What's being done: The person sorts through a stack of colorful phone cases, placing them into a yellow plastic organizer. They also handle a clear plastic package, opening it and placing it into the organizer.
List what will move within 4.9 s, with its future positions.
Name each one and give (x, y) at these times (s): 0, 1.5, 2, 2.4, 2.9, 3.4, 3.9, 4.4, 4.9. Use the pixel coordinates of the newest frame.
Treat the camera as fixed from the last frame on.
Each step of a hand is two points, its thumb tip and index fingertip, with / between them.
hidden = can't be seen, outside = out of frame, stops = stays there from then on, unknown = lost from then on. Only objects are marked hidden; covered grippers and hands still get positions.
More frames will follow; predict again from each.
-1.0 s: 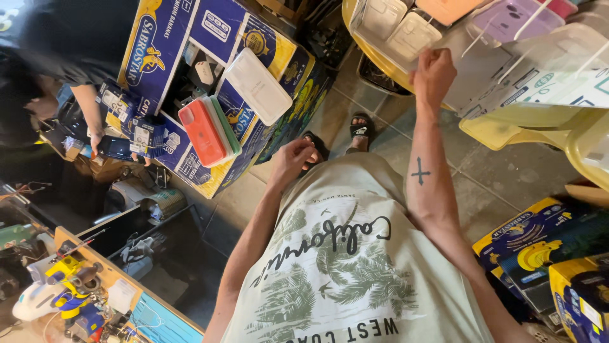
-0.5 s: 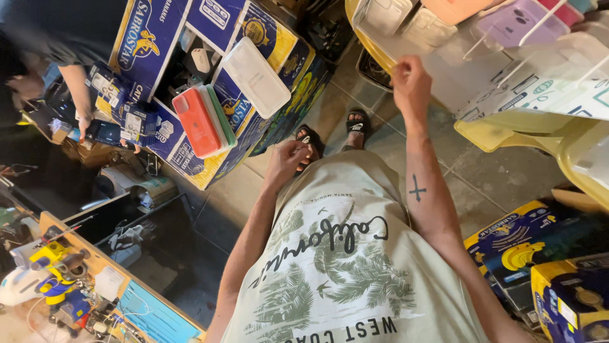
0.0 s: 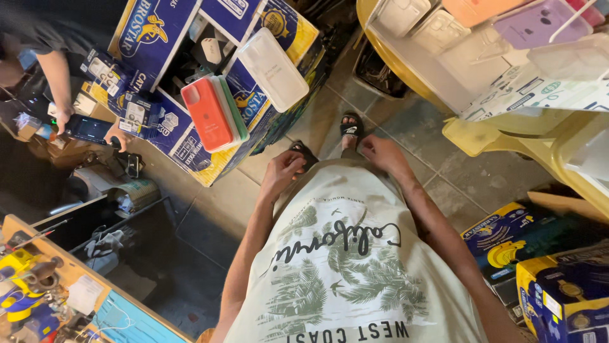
clear plastic phone case package: (273, 70) (421, 117) (466, 102) (470, 92) (491, 77) (498, 77) (492, 72) stops
left hand: (304, 165)/(304, 162) (254, 190)/(257, 187) (277, 193)/(277, 189) (277, 195)/(278, 190) (272, 201)/(276, 199) (272, 202)/(276, 199) (272, 202)/(276, 199) (272, 202)/(277, 201) (232, 149)/(197, 146)
right hand: (360, 155)/(361, 146) (418, 132)/(433, 120) (468, 110)/(483, 102) (473, 101)/(493, 99) (515, 86)/(553, 80) (473, 95)/(484, 86) (458, 86)/(465, 74) (447, 64)/(459, 53) (398, 135)/(394, 125)

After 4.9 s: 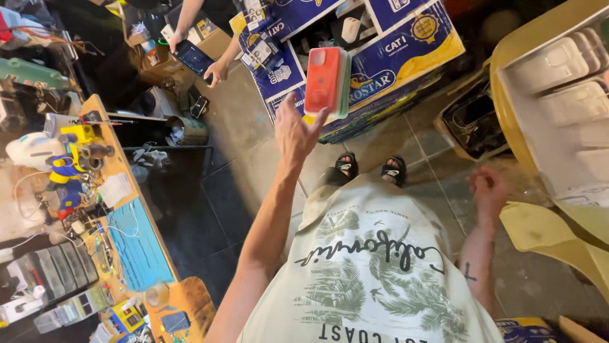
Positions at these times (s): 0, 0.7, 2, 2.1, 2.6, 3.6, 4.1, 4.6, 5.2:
stack of red and white phone cases: (324, 81) (344, 92) (376, 197) (386, 199) (417, 186) (452, 107) (448, 92) stops
green phone case: (344, 84) (359, 96) (420, 209) (431, 213) (534, 196) (583, 170) (573, 164) (566, 169) (571, 167)
left hand: (328, 114)/(296, 99) (364, 134)/(337, 93) (377, 208)/(377, 191) (385, 211)/(384, 191) (419, 196)/(413, 177) (446, 113)/(450, 99) (446, 98)/(451, 83) (441, 95)/(447, 81) (444, 92)/(448, 78)
right hand: (478, 177)/(479, 167) (403, 140)/(394, 121) (413, 217)/(401, 213) (426, 218)/(431, 203) (554, 205)/(594, 209) (586, 186)/(604, 176) (586, 184)/(598, 178) (585, 189)/(592, 181) (577, 190)/(595, 189)

